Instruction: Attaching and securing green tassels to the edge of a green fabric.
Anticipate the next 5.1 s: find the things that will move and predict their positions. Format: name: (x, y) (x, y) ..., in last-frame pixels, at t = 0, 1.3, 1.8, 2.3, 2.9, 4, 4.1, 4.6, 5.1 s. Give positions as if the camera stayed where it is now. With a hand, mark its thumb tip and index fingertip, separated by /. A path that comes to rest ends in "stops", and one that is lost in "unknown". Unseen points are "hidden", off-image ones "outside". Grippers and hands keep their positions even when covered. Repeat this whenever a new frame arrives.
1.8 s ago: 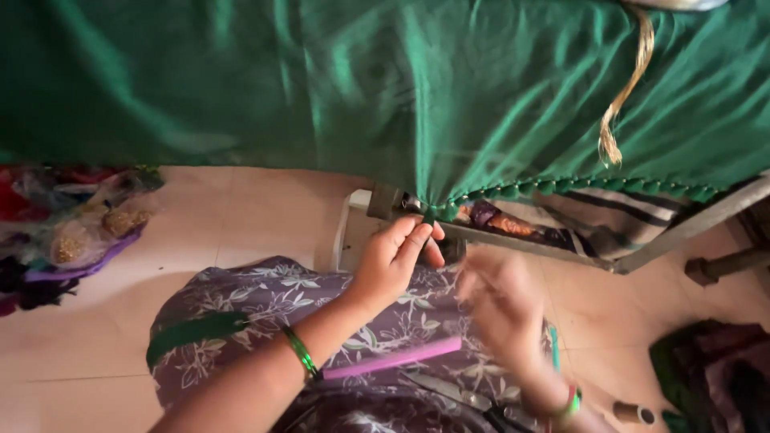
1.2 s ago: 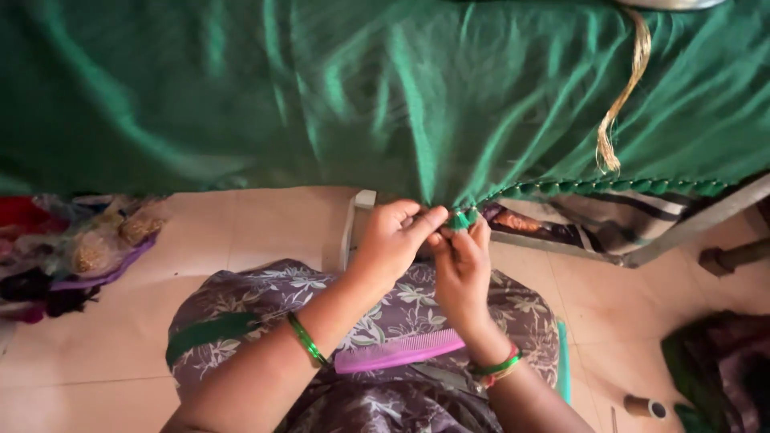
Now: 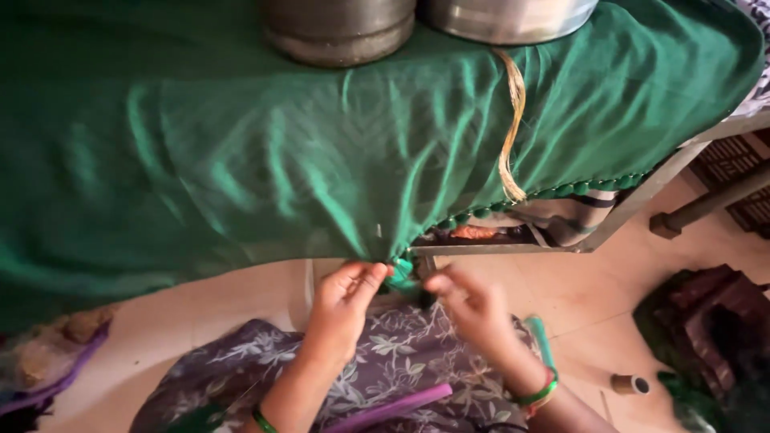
green satin fabric: (361, 156) (302, 172) (278, 198) (278, 205) (276, 206) (215, 214) (231, 204) (246, 197) (212, 204)
short green thread bundle: (423, 296) (336, 333) hidden hidden (326, 352) hidden hidden hidden hidden
thin gold thread strand: hidden hidden hidden (370, 326) (373, 331) hidden hidden (355, 288) hidden
left hand: (379, 270)/(389, 272) (361, 262)/(372, 262) (363, 285)/(371, 290) (360, 276)/(373, 277) (363, 282)/(376, 281) (347, 289)/(342, 275) (352, 281)/(344, 271) (341, 284)/(344, 276) (322, 295)/(321, 285)
right hand: (436, 285)/(431, 287) (617, 387)/(614, 374) (359, 340)/(337, 304) (376, 343)/(383, 306) (391, 346)/(384, 330) (355, 252)/(349, 252) (318, 268)/(303, 255) (384, 299)/(367, 300) (329, 267)/(320, 264)

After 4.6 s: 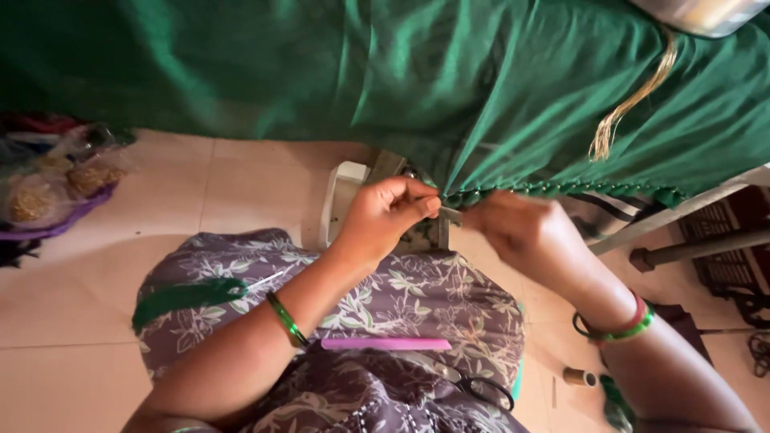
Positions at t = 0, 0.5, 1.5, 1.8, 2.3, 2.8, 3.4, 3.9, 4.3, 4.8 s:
green satin fabric: (403, 78) (396, 67) (407, 65) (417, 68) (413, 77) stops
short green thread bundle: hidden hidden hidden (425, 230) (463, 230) stops
thin gold thread strand: (451, 210) hidden hidden (446, 206) (431, 193) (435, 197) (448, 205) (446, 205) (451, 204) (458, 202)
left hand: (433, 204)/(435, 199) (426, 204)/(431, 194) (431, 207)/(438, 199) (435, 208)/(436, 203) (418, 187)/(416, 188) (420, 198)/(415, 195) (449, 211)/(442, 203) (436, 214)/(435, 209) (433, 208)/(430, 202) (438, 213)/(433, 213)
right hand: (484, 227)/(471, 222) (438, 181)/(435, 174) (443, 186)/(438, 180) (461, 205)/(464, 201) (445, 198)/(443, 203) (448, 204)/(446, 208) (456, 202)/(461, 199) (467, 206)/(468, 180) (456, 208)/(448, 193) (484, 196)/(490, 195)

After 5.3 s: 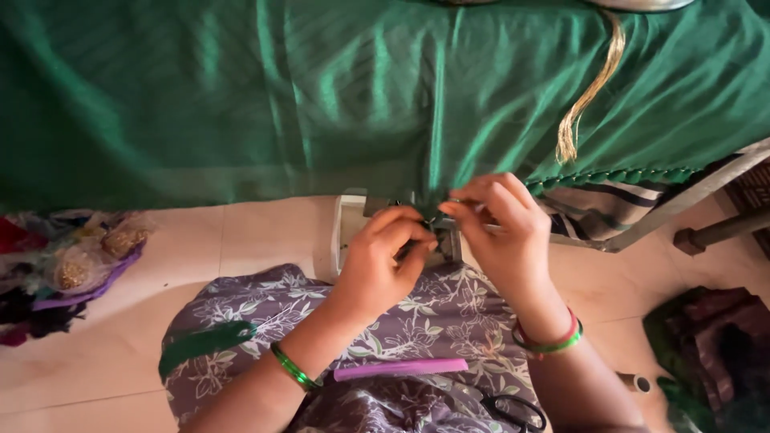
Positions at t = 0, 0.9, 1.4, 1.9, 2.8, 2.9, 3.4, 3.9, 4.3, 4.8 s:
left hand: (425, 244)/(426, 237) (426, 236)/(422, 231) (412, 214)/(407, 217) (438, 232)/(435, 224) (414, 217)/(412, 219) (414, 218)/(413, 219) (415, 216)/(406, 220) (419, 215)/(417, 216) (438, 228)/(440, 221) (422, 217)/(418, 213)
right hand: (449, 203)/(459, 195) (463, 233)/(456, 223) (468, 234)/(448, 219) (463, 222)/(456, 213) (467, 230)/(464, 207) (454, 232)/(452, 211) (454, 236)/(456, 230) (451, 242)/(454, 235) (465, 221)/(461, 216) (438, 212)/(447, 177)

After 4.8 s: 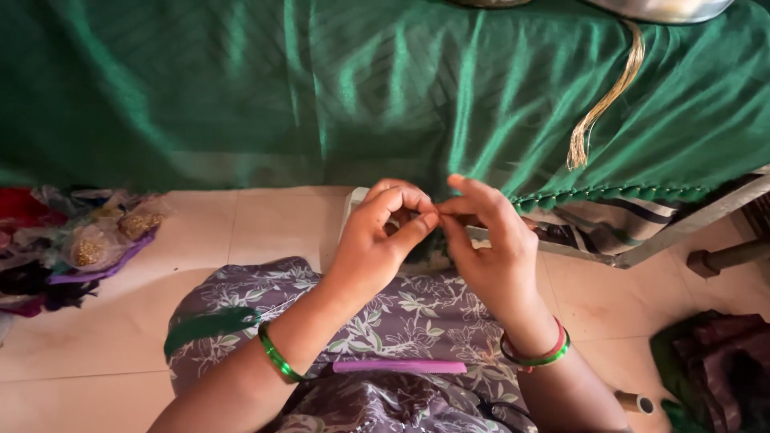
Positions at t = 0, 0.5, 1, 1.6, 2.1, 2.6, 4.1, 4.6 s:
black-handled scissors: hidden hidden hidden hidden hidden hidden (489, 300) (535, 283)
short green thread bundle: (421, 250) (421, 250) (421, 250) (421, 250) (421, 250) (440, 259) hidden hidden
thin gold thread strand: (437, 212) (427, 204) (444, 222) (454, 234) (446, 232) (440, 229) (422, 219) hidden
left hand: (432, 219)/(428, 215) (424, 217)/(418, 214) (438, 226)/(438, 226) (450, 237)/(447, 233) (429, 210)/(422, 212) (435, 246)/(431, 246) (408, 227)/(404, 230) (435, 210)/(421, 227)
right hand: (448, 214)/(459, 180) (445, 219)/(433, 205) (460, 231)/(456, 217) (463, 239)/(466, 228) (473, 234)/(479, 237) (439, 289)/(435, 287) (513, 361)/(508, 350) (549, 352)/(573, 330)

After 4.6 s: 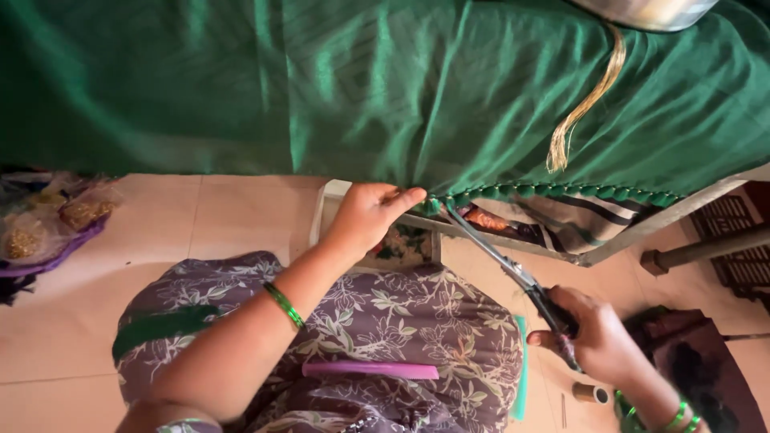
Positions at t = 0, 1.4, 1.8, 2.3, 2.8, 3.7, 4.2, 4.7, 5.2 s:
black-handled scissors: (517, 273) (478, 230) (478, 291) (444, 351) stops
green satin fabric: (385, 90) (393, 92) (393, 92) (393, 92) (393, 92) (395, 121) (401, 99) (401, 99) (424, 99)
short green thread bundle: hidden (416, 218) (365, 259) (306, 303) (390, 246) hidden hidden (484, 263) (460, 264)
sewing needle: hidden hidden hidden (314, 276) (427, 237) hidden hidden (560, 238) (486, 247)
left hand: (421, 198)/(406, 215) (411, 215)/(421, 215) (369, 238)/(378, 250) (294, 311)/(309, 316) (357, 249)/(358, 236) (424, 189)/(429, 204) (422, 243)/(425, 218) (407, 290)/(410, 289) (441, 174)/(448, 191)
right hand: (527, 341)/(551, 320) (509, 297)/(541, 266) (504, 332)/(518, 305) (415, 286)/(411, 281) (440, 248)/(432, 231) (485, 322)/(484, 310) (477, 309)/(469, 298) (571, 233)/(579, 230) (490, 247)/(489, 240)

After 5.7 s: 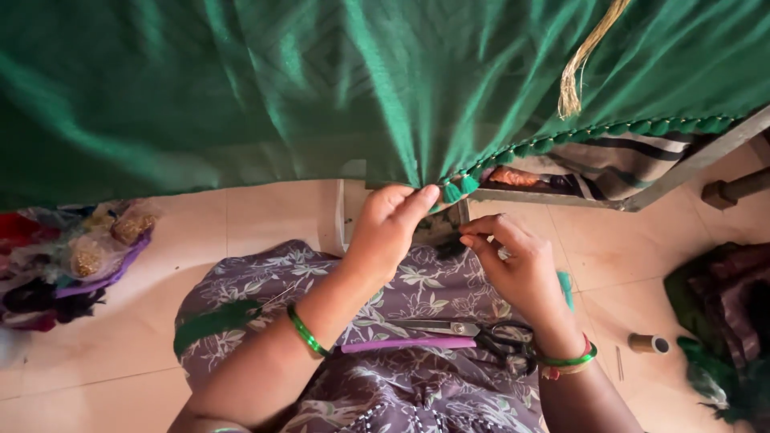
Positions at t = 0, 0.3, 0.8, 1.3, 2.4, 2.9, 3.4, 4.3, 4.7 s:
green satin fabric: (387, 89) (386, 89) (398, 94) (379, 91) (332, 102) (327, 84) (367, 92) (354, 98) (354, 95)
short green thread bundle: (450, 248) (501, 241) hidden hidden (392, 236) (390, 238) (388, 240) (397, 241) (400, 230)
sewing needle: (458, 235) hidden hidden hidden hidden hidden hidden (417, 193) (420, 199)
left hand: (433, 191)/(433, 214) (417, 178)/(418, 204) (402, 163)/(432, 171) (371, 162)/(373, 179) (385, 208)/(384, 199) (399, 199)/(411, 207) (401, 190)/(414, 214) (396, 197)/(411, 215) (398, 200)/(397, 237)
right hand: (466, 239)/(469, 229) (542, 225)/(545, 218) (492, 286)/(490, 280) (453, 280)/(449, 272) (411, 210)/(407, 207) (435, 221)/(436, 198) (408, 205)/(411, 194) (448, 166)/(450, 171) (454, 174)/(455, 177)

